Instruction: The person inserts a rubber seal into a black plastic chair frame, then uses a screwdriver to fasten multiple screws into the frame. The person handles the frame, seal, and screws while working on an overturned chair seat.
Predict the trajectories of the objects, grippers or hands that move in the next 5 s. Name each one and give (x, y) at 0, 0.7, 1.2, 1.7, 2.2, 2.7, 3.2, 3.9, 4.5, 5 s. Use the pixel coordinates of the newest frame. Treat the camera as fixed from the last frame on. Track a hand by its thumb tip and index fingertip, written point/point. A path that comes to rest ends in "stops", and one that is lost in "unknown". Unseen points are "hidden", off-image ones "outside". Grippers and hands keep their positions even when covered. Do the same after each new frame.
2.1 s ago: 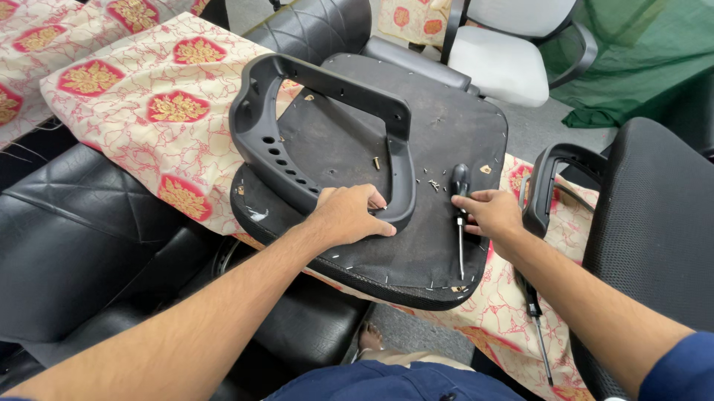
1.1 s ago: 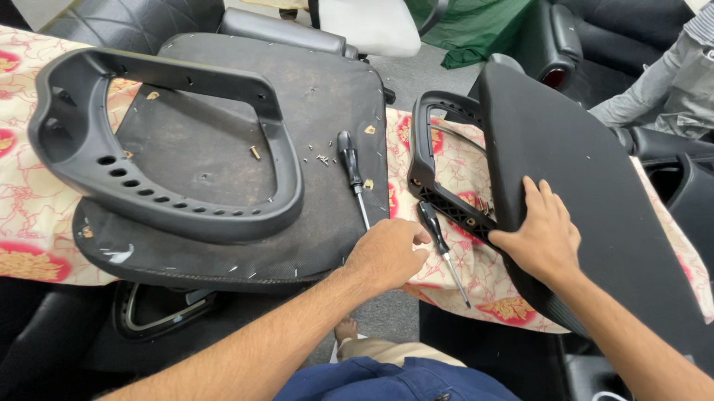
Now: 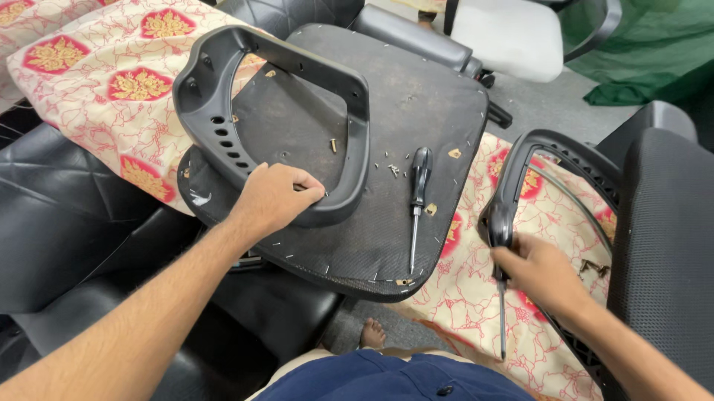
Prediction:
black-handled screwdriver: (501, 278) (341, 123) (345, 123) (331, 128) (326, 129) (329, 129) stops
left hand: (319, 191)/(315, 193) (322, 198)/(321, 197) (322, 199)/(323, 198) (327, 209)/(322, 196) (332, 226)/(320, 199) (332, 214)/(325, 204) (327, 204)/(327, 199) stops
right hand: (494, 251)/(495, 256) (351, 106)/(355, 94) (352, 108)/(356, 98) (331, 125)/(341, 98) (318, 141)/(326, 124) (328, 138)/(320, 124) (319, 138)/(331, 127) (322, 137)/(331, 125) (325, 139)/(327, 124) (325, 142)/(330, 131)

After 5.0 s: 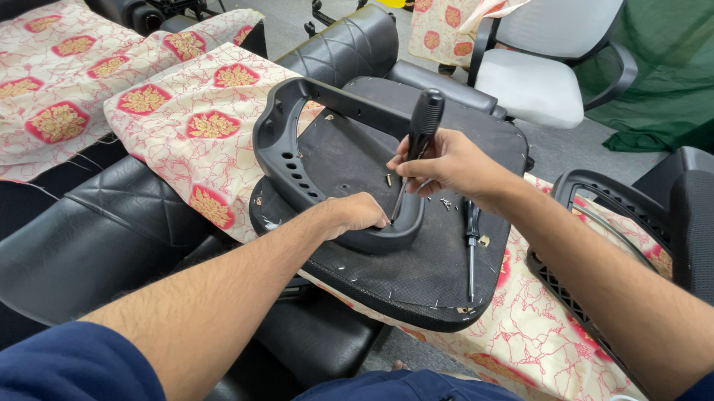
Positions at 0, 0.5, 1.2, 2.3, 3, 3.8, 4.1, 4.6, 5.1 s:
left hand: (383, 224)/(384, 221) (396, 244)/(387, 219) (398, 245)/(387, 223) (398, 247)/(387, 224) (400, 247)/(390, 225) (397, 249)/(386, 225) (398, 247)/(385, 223) (402, 247)/(378, 227) (405, 248)/(378, 230)
right hand: (401, 168)/(401, 159) (395, 172)/(403, 163) (398, 173)/(405, 164) (396, 172)/(410, 167) (402, 169)/(413, 160) (412, 169)/(401, 163) (403, 169)/(404, 161) (409, 166)/(404, 161) (418, 163)/(408, 161)

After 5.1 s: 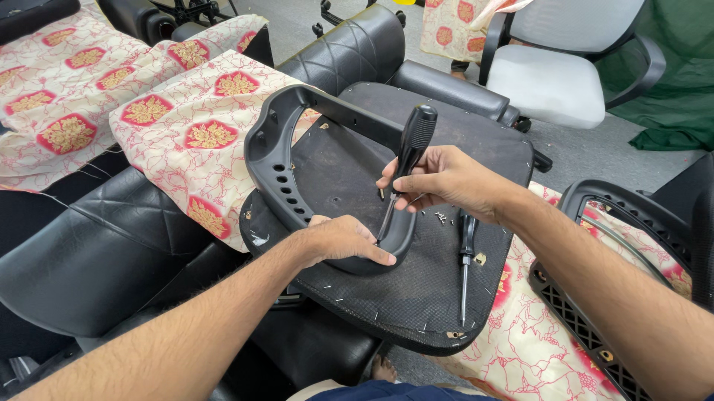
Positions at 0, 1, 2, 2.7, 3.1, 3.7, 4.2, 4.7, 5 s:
left hand: (390, 265)/(368, 243) (387, 268)/(368, 248) (389, 268)/(372, 244) (388, 267)/(373, 255) (388, 268)/(373, 250) (388, 269)/(373, 253) stops
right hand: (396, 182)/(388, 178) (389, 185)/(383, 179) (387, 183)/(388, 175) (385, 182)/(380, 172) (376, 182)/(381, 174) (381, 182)/(384, 174) (379, 183)/(381, 175) (377, 183)/(386, 177) (383, 183)/(382, 175)

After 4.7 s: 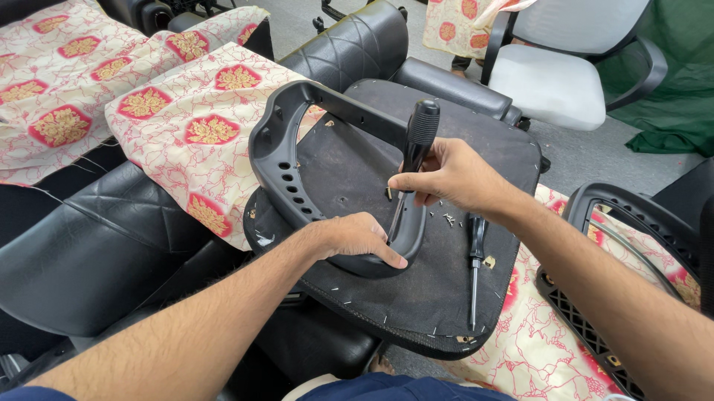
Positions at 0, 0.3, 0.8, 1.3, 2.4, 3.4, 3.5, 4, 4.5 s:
black-handled screwdriver: (408, 173) (406, 170) (407, 175) (404, 177) (405, 176) (393, 173) (395, 175) (400, 175) (402, 176)
right hand: (393, 183)/(400, 177) (401, 183)/(398, 175) (404, 186)/(393, 176) (403, 193)/(390, 181) (396, 192)/(390, 182) (391, 185)/(385, 177) stops

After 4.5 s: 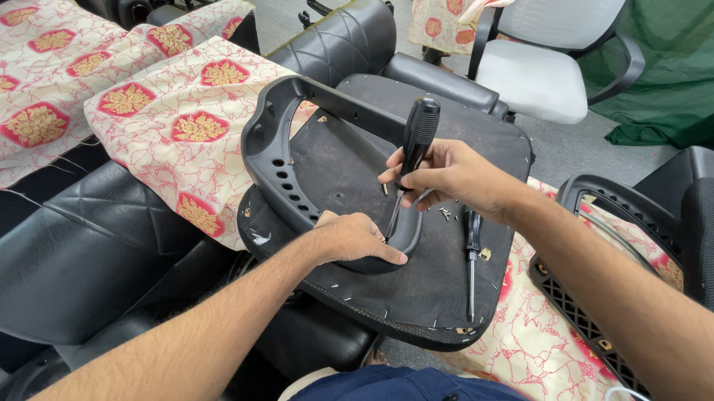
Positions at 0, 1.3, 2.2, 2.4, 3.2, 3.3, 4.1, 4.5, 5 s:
black-handled screwdriver: (408, 169) (410, 168) (477, 188) (471, 195) (447, 185) stops
left hand: (400, 265)/(375, 244) (402, 265)/(377, 251) (438, 229)/(415, 197) (430, 235)/(413, 200) (421, 239)/(389, 227) (415, 242)/(382, 225) (382, 231)/(372, 219) stops
right hand: (402, 179)/(394, 170) (403, 182)/(397, 170) (462, 176)/(469, 188) (458, 187)/(471, 193) (433, 211)/(431, 205) (432, 210)/(432, 206) (381, 218)/(384, 213) stops

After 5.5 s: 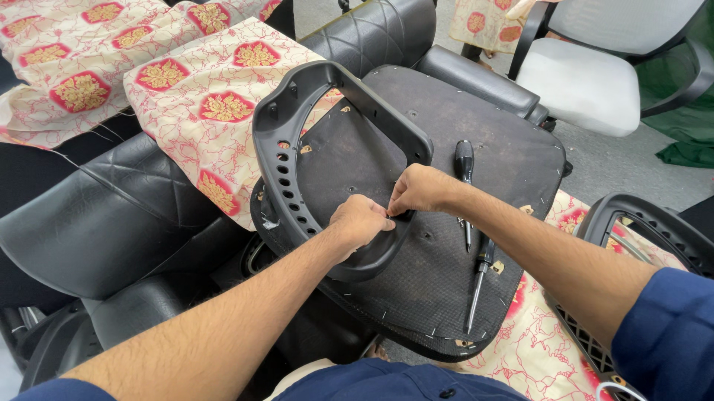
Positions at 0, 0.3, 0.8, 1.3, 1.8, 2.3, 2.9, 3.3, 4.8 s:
black-handled screwdriver: (465, 187) (465, 187) (465, 187) (471, 191) (449, 141) (414, 142) (408, 142) (407, 147) (404, 152)
right hand: (394, 215)/(397, 210) (392, 216)/(394, 211) (446, 163)/(451, 165) (463, 183)/(475, 187) (450, 138)/(453, 146) (412, 146)/(413, 147) (404, 148)/(411, 150) (397, 157)/(397, 139) (394, 167)/(400, 154)

